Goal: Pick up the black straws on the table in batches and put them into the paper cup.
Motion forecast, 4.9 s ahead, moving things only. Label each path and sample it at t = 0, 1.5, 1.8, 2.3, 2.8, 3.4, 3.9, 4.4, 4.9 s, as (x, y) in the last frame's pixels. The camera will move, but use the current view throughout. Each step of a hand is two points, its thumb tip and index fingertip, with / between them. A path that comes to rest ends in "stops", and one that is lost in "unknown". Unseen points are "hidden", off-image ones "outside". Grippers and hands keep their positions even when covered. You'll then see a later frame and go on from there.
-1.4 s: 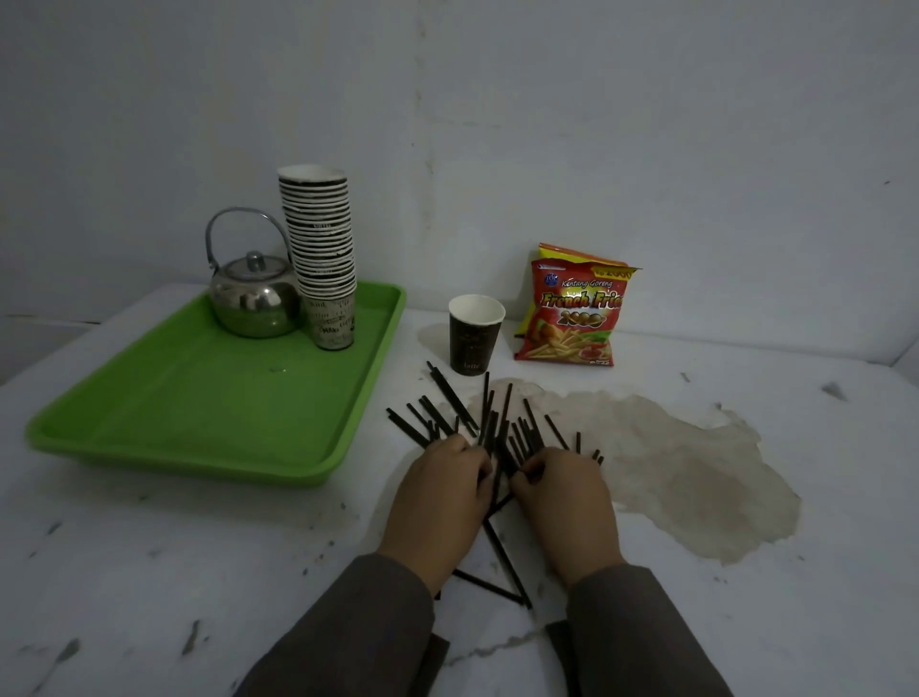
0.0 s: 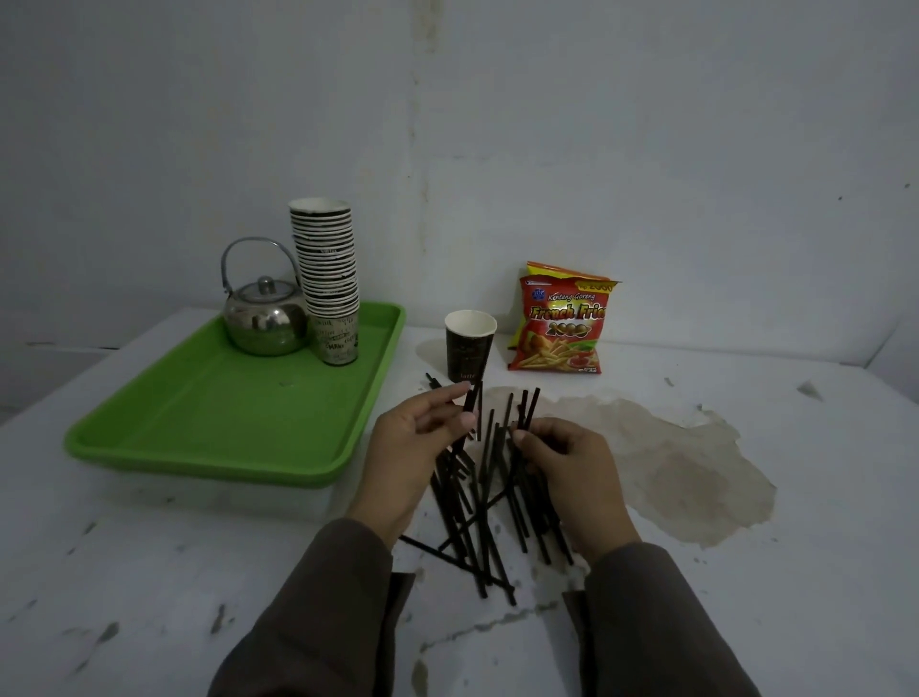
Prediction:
bunch of black straws: (465, 417) (461, 316) (461, 316) (461, 316) (461, 316) (461, 316) hidden hidden hidden
bunch of black straws: (521, 428) (492, 322) (492, 322) (492, 322) (492, 322) (492, 322) hidden hidden hidden
bunch of black straws: hidden hidden hidden (442, 465) (445, 454) (443, 426) (466, 286) (471, 289) (465, 320)
bunch of black straws: hidden hidden hidden (514, 439) (520, 442) (510, 444) (503, 303) (482, 289) (484, 319)
left hand: (475, 417)/(471, 383) (455, 314)/(454, 280) (448, 377)/(451, 363) (466, 454)/(437, 462) (452, 470)/(441, 476) (448, 428)/(452, 421) (465, 319)/(461, 302) (471, 303)/(470, 297) (461, 308)/(456, 287)
right hand: (517, 429)/(507, 425) (492, 290)/(499, 270) (498, 372)/(497, 362) (499, 454)/(503, 454) (503, 461)/(506, 476) (499, 424)/(492, 432) (509, 282)/(514, 247) (483, 280)/(485, 245) (504, 291)/(502, 269)

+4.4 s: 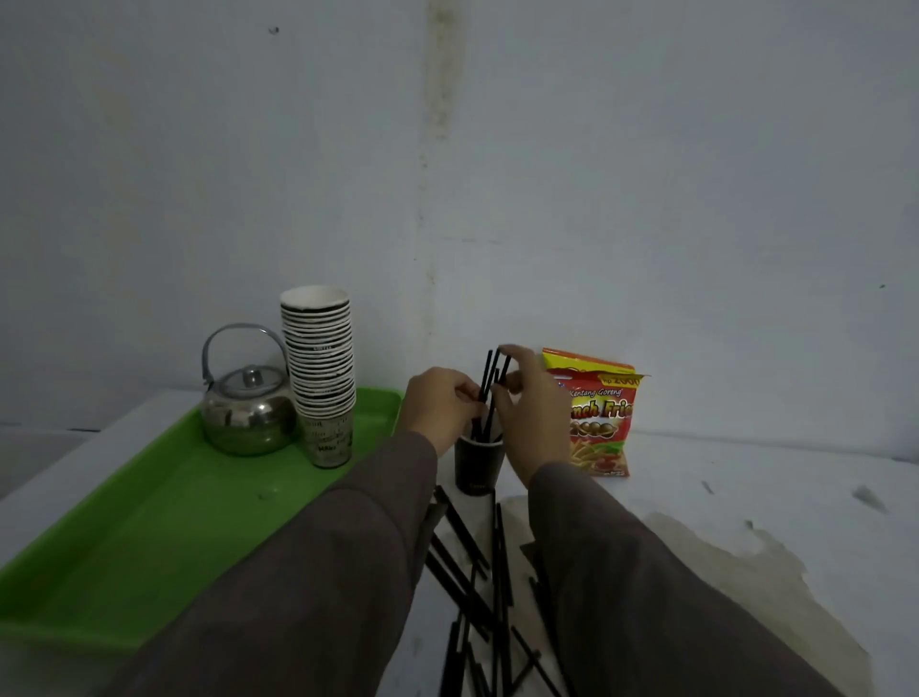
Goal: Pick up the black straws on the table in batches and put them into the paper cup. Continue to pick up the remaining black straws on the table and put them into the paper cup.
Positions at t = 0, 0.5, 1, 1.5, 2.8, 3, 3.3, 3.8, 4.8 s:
bunch of black straws: (484, 391) (476, 424) hidden hidden hidden hidden hidden hidden hidden
bunch of black straws: (497, 392) (498, 424) hidden hidden hidden hidden hidden hidden hidden
bunch of black straws: hidden hidden hidden (567, 650) (509, 553) (477, 426) (473, 372) (478, 404) hidden
bunch of black straws: hidden hidden hidden (604, 639) (576, 547) (543, 452) (523, 376) (493, 410) hidden
left hand: (483, 406)/(482, 398) (472, 411)/(467, 385) (576, 607)/(572, 605) (578, 624)/(551, 629) (520, 536)/(513, 502) (487, 448)/(491, 433) (481, 374)/(477, 359) (478, 422)/(472, 422) (490, 681)/(451, 659)
right hand: (498, 382)/(500, 343) (523, 397)/(519, 369) (641, 592)/(636, 594) (588, 629)/(616, 634) (574, 536)/(570, 539) (541, 441)/(555, 396) (527, 361)/(550, 289) (494, 404)/(497, 366) (489, 671)/(504, 644)

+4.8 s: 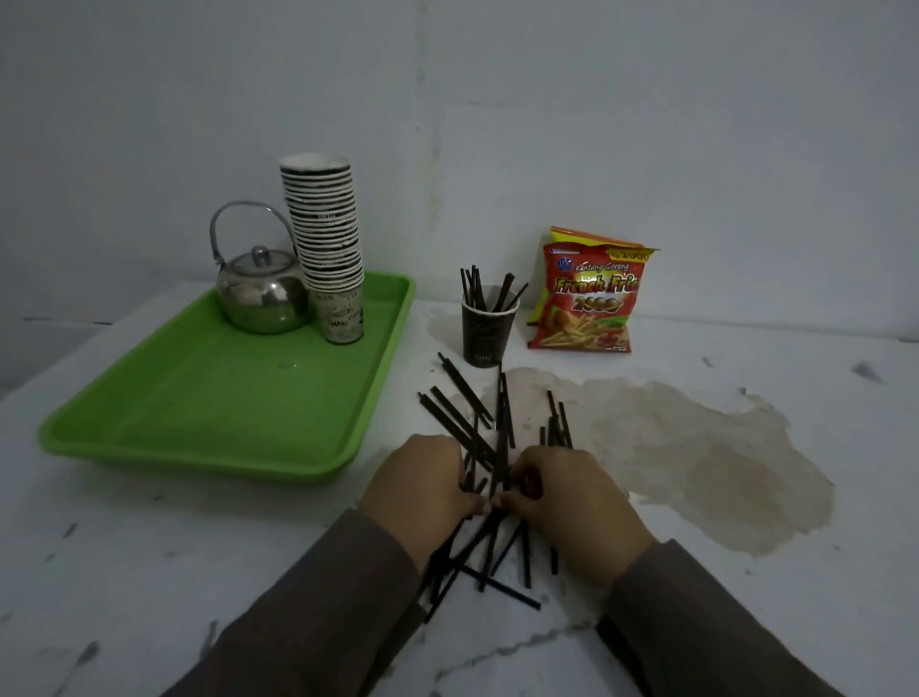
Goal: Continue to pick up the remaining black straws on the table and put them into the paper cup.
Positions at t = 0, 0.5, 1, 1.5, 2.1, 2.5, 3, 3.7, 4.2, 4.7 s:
bunch of black straws: (454, 529) (452, 514) (455, 471) (471, 281) (482, 248) (481, 285) hidden hidden hidden hidden
bunch of black straws: (501, 467) (498, 462) (500, 440) (529, 298) (506, 258) (495, 289) hidden hidden hidden hidden
bunch of black straws: hidden hidden hidden hidden hidden hidden hidden (489, 512) (495, 473) (493, 469)
bunch of black straws: hidden hidden hidden hidden hidden hidden hidden (550, 456) (531, 464) (537, 480)
left hand: (492, 498)/(458, 484) (462, 481)/(453, 485) (470, 439)/(472, 437) (484, 261)/(490, 220) (492, 225)/(491, 202) (485, 268)/(486, 264) (470, 318)/(485, 308) (524, 491)/(489, 472) (499, 478)/(484, 487) (488, 488)/(472, 491)
right hand: (491, 489)/(505, 473) (490, 472)/(503, 468) (504, 435)/(500, 443) (533, 265)/(537, 223) (503, 235)/(510, 203) (501, 276)/(498, 262) (551, 318)/(538, 316) (523, 486)/(532, 453) (544, 478)/(536, 470) (540, 473)/(537, 474)

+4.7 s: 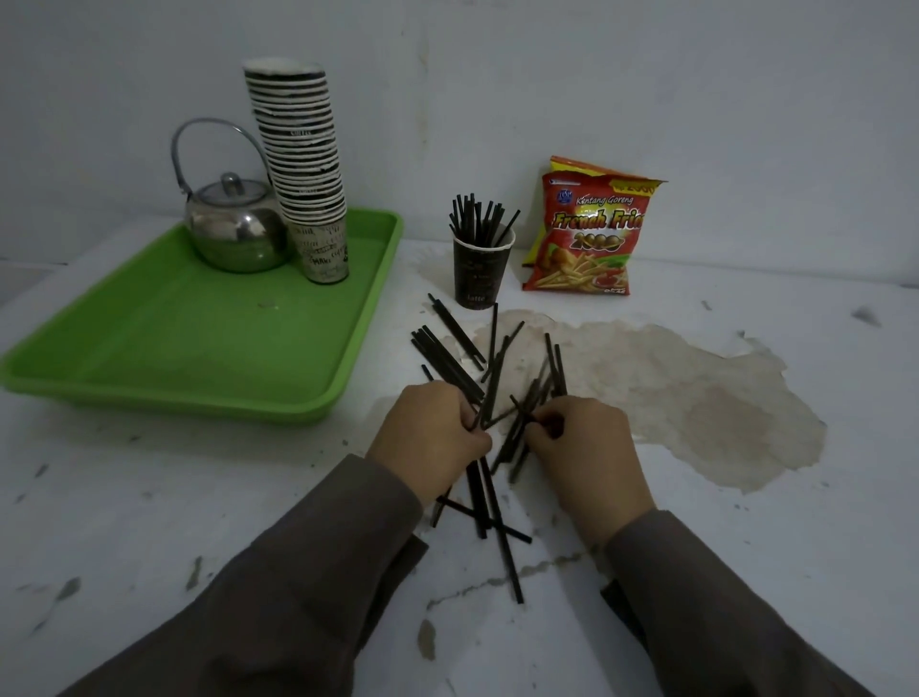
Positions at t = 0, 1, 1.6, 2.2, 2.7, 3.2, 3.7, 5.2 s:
bunch of black straws: (485, 410) (491, 479) (502, 401) (503, 266) (488, 125) (489, 171) (483, 207) hidden
bunch of black straws: (531, 420) (552, 400) (536, 395) (542, 281) (530, 136) (508, 204) (501, 210) hidden
left hand: (480, 428)/(464, 431) (516, 456)/(508, 467) (518, 378)/(513, 375) (516, 242)/(511, 230) (499, 115)/(491, 107) (497, 162)/(491, 158) (493, 202)/(481, 200) (453, 450)/(486, 459)
right hand: (534, 413)/(530, 415) (547, 387)/(554, 391) (529, 388)/(518, 375) (544, 260)/(534, 252) (539, 113)/(533, 116) (509, 195)/(504, 200) (500, 204)/(504, 196) (500, 464)/(497, 462)

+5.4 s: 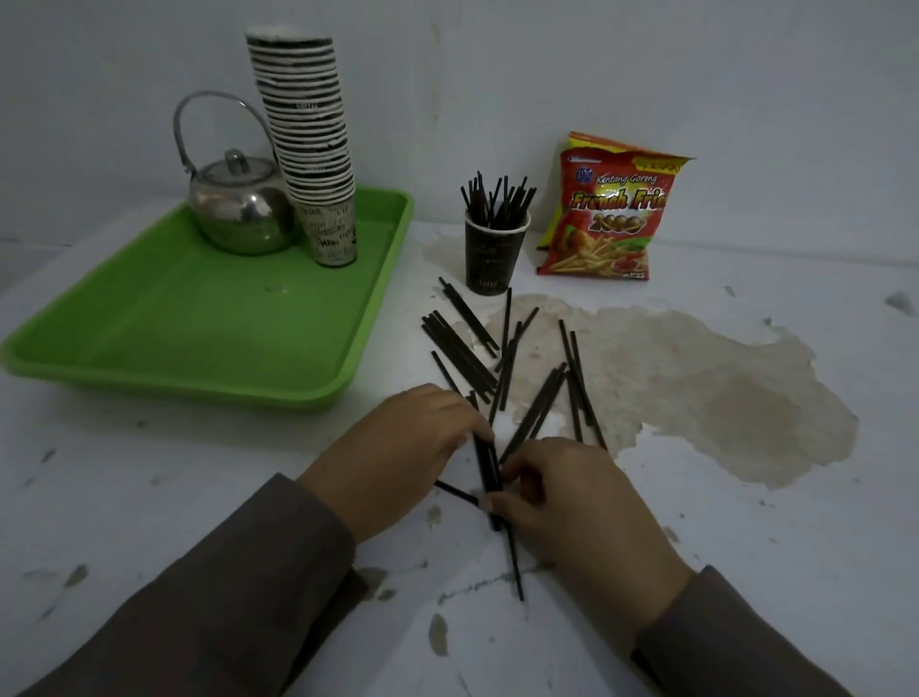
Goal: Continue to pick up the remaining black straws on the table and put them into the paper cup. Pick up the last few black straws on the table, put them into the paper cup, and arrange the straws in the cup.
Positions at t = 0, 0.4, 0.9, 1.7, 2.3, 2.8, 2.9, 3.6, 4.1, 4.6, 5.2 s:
bunch of black straws: (485, 467) (490, 473) (496, 480) (535, 491) (488, 250) (485, 83) (487, 110) (489, 186) hidden hidden hidden
black straw: (507, 517) (509, 484) (556, 454) (577, 430) (542, 278) (546, 117) (539, 132) (517, 190) hidden hidden hidden
left hand: (463, 436)/(487, 441) (484, 483)/(484, 462) (514, 512)/(526, 447) (501, 497)/(518, 504) (498, 225)/(514, 192) (483, 56)/(478, 35) (486, 85)/(481, 66) (490, 179)/(492, 168) (451, 176)/(470, 164) (431, 412)/(446, 398) (440, 372)/(446, 374)
right hand: (472, 482)/(483, 456) (508, 473)/(497, 452) (549, 452)/(548, 453) (564, 427)/(554, 423) (540, 267)/(535, 262) (551, 109)/(570, 41) (543, 129)/(554, 60) (515, 172)/(512, 112) (520, 214)/(506, 207) (450, 356)/(457, 342) (450, 350)/(471, 359)

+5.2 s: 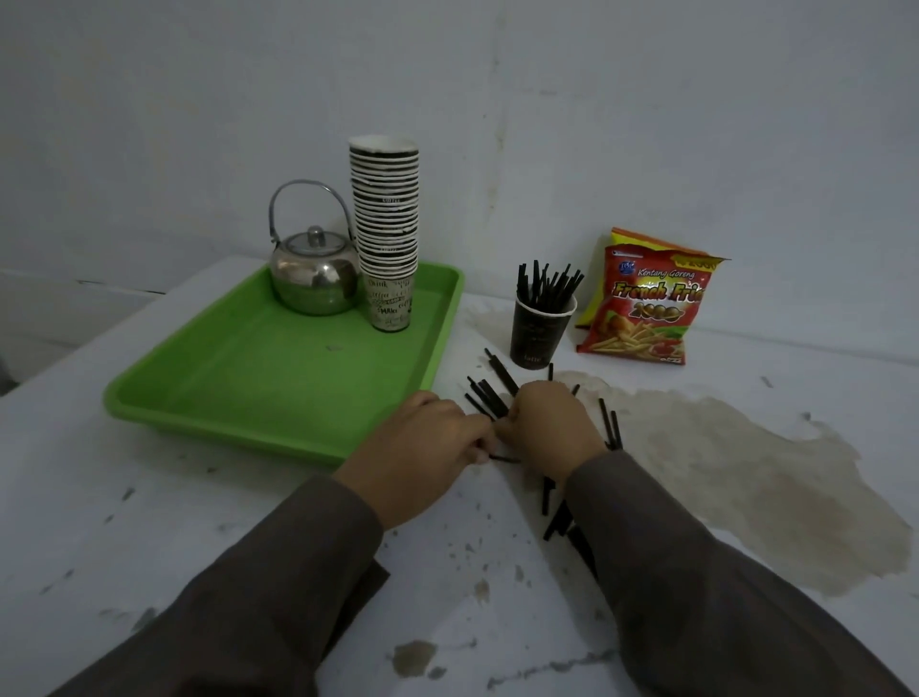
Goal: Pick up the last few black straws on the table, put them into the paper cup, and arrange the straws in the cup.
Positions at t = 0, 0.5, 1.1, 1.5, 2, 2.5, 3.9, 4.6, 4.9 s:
bunch of black straws: (487, 401) (521, 442) (521, 440) (528, 415) (541, 261) (557, 224) (542, 288) hidden hidden
bunch of black straws: (505, 412) (591, 415) (598, 427) (607, 409) (613, 267) (590, 235) (559, 285) hidden hidden
left hand: (494, 444)/(498, 446) (519, 436)/(533, 428) (509, 425)/(522, 432) (516, 407)/(533, 404) (556, 241)/(559, 219) (566, 200)/(565, 187) (558, 265)/(563, 257) (535, 361)/(557, 348) (574, 465)/(580, 457)
right hand: (498, 420)/(519, 432) (594, 421)/(588, 428) (592, 441)/(586, 433) (593, 419)/(591, 420) (601, 276)/(607, 245) (584, 243)/(617, 155) (566, 281)/(557, 257) (599, 363)/(584, 358) (621, 466)/(625, 465)

